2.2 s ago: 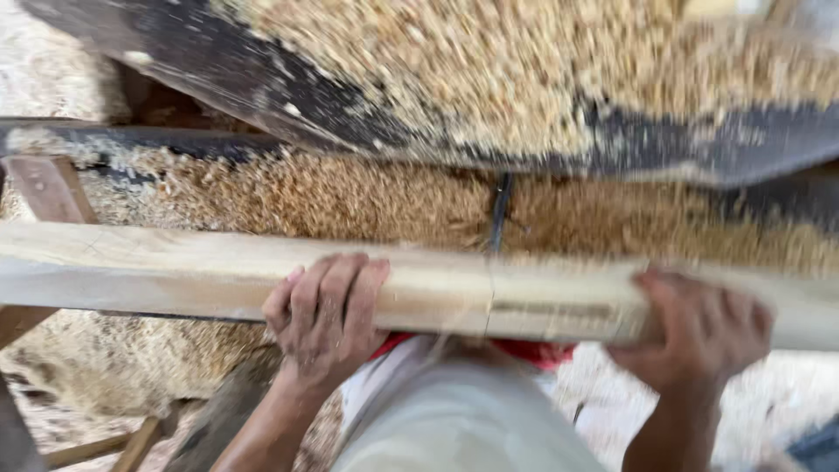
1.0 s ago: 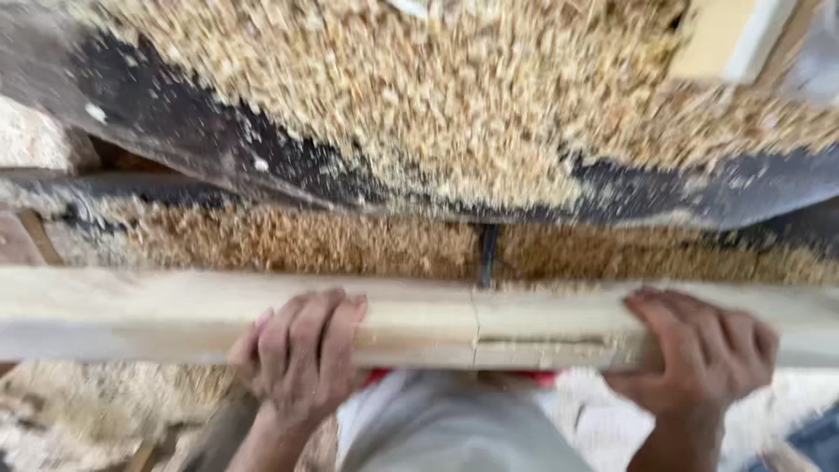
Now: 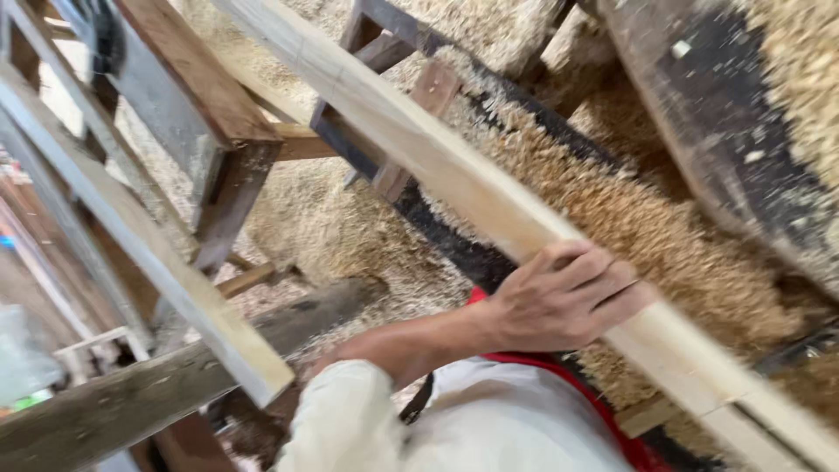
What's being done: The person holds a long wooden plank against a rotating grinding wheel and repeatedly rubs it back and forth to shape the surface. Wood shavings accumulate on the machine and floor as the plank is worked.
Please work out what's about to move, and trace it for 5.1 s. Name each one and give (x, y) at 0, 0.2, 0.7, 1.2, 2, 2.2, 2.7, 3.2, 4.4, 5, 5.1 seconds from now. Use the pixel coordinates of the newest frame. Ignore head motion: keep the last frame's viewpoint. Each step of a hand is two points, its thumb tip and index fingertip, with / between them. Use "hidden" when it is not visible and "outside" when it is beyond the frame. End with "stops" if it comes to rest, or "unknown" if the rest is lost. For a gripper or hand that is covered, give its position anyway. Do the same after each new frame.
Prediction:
long pale wooden plank with slots: (505, 210) (513, 209) (664, 328) (679, 334) (664, 312) (668, 310) (654, 321) (662, 336) (659, 319) (670, 313) (674, 316)
left hand: (630, 299)/(642, 278) (614, 278)/(629, 259) (627, 265)/(623, 259) (632, 288)/(620, 258) (597, 277)/(579, 246) (605, 263)/(589, 234) (606, 278)/(589, 238) (664, 332)/(649, 273) (654, 282)/(678, 267) (655, 274)/(668, 263) (664, 270)/(676, 258)
right hand: (751, 357)/(817, 354) (793, 461)/outside outside outside outside outside outside outside outside outside outside

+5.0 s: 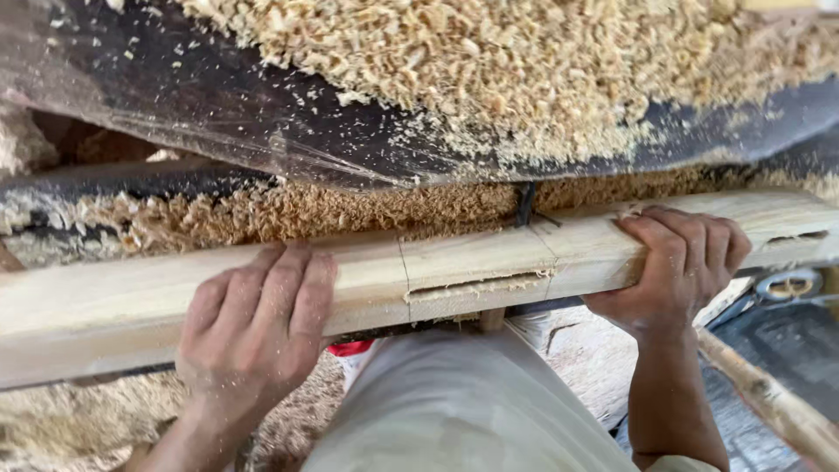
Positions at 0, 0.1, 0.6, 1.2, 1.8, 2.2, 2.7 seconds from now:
long pale wooden plank with slots: (367, 282) (368, 285) (391, 274) (388, 286) (365, 332) (259, 363) (327, 340)
left hand: (314, 279)/(312, 260) (311, 275)/(309, 253) (349, 254)/(347, 242) (348, 280)/(336, 254) (378, 360)/(335, 319) (428, 409)/(379, 292) (266, 422)/(195, 315)
right hand: (578, 250)/(630, 226) (578, 274)/(632, 230) (618, 260)/(678, 211) (615, 253)/(666, 226) (547, 344)/(628, 304) (584, 353)/(551, 292) (648, 245)/(686, 187)

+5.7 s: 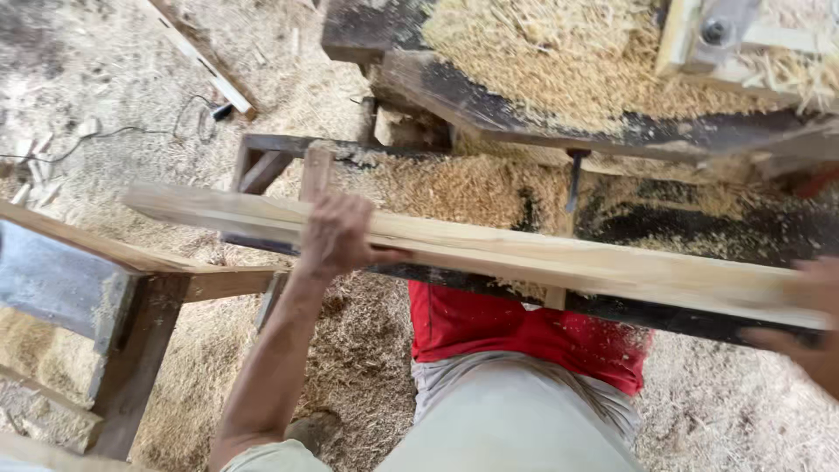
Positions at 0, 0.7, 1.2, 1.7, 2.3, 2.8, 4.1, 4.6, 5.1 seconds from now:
long pale wooden plank with slots: (505, 256) (570, 217) (568, 221) (487, 222) (487, 211) (496, 201) (507, 190) (502, 190) (492, 207)
left hand: (399, 233)/(351, 190) (432, 225)/(375, 203) (450, 239)/(432, 181) (444, 241)/(434, 192) (474, 236)/(440, 171) (470, 217)/(435, 182) (458, 199)/(434, 176) (468, 200)/(433, 166) (470, 229)/(432, 193)

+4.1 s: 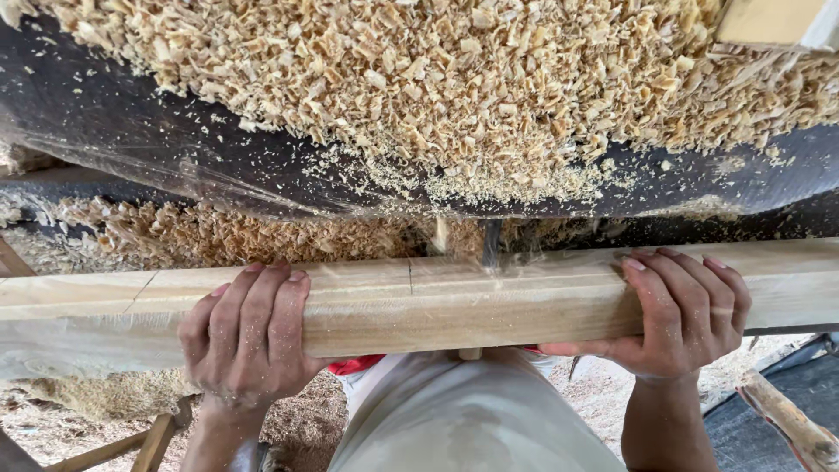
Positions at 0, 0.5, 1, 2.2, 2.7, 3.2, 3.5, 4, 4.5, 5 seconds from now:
long pale wooden plank with slots: (419, 305) (411, 308) (398, 341) (419, 315) (411, 326) (412, 316) (415, 321) (402, 330) (410, 317) (414, 328)
left hand: (345, 322)/(299, 277) (359, 331)/(290, 273) (368, 377)/(299, 321) (369, 338)/(301, 274) (375, 367)/(308, 312) (386, 355)/(316, 293) (374, 348)/(314, 285) (380, 378)/(316, 313) (395, 355)/(330, 292) (385, 371)/(319, 304)
right hand: (540, 346)/(626, 276) (545, 337)/(638, 269) (560, 381)/(648, 318) (555, 347)/(643, 279) (570, 367)/(661, 308) (561, 352)/(652, 288) (559, 358)/(654, 292) (581, 377)/(674, 321) (570, 355)/(658, 292) (582, 371)/(685, 311)

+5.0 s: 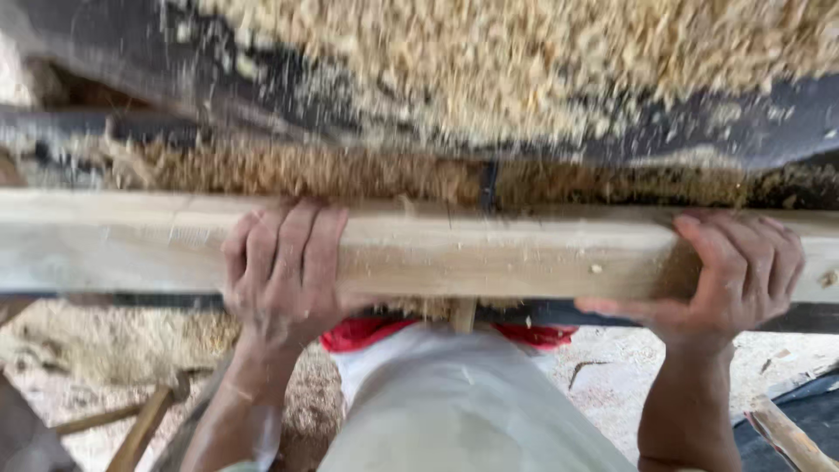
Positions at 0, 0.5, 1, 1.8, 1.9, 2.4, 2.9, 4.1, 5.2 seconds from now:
long pale wooden plank with slots: (419, 250) (418, 257) (419, 250) (419, 265) (422, 272) (425, 262) (418, 246) (423, 282) (419, 286)
left hand: (391, 288)/(334, 225) (414, 296)/(356, 233) (412, 276)/(355, 217) (417, 309)/(367, 242) (418, 306)/(367, 241) (418, 304)/(370, 231) (424, 295)/(353, 215) (417, 324)/(369, 253) (415, 322)/(366, 253)
right hand: (579, 301)/(680, 238) (579, 302)/(673, 240) (584, 298)/(682, 235) (590, 308)/(691, 249) (591, 309)/(691, 250) (591, 302)/(695, 238) (596, 295)/(703, 213) (520, 325)/(608, 260) (524, 337)/(609, 265)

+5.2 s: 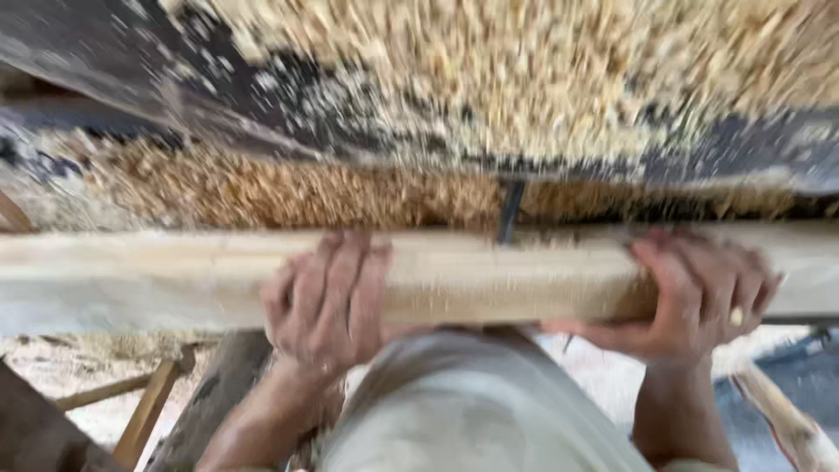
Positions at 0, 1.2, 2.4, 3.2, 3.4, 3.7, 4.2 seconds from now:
long pale wooden plank with slots: (433, 278) (437, 263) (430, 238) (431, 287) (427, 278) (429, 275) (430, 252)
left hand: (429, 317)/(374, 243) (433, 308)/(372, 235) (427, 301)/(369, 223) (422, 334)/(365, 262) (428, 333)/(360, 264) (424, 332)/(362, 263) (413, 304)/(348, 233)
right hand: (544, 330)/(638, 255) (561, 317)/(652, 246) (550, 300)/(643, 227) (549, 343)/(628, 279) (551, 331)/(633, 266) (542, 332)/(625, 261) (540, 315)/(627, 246)

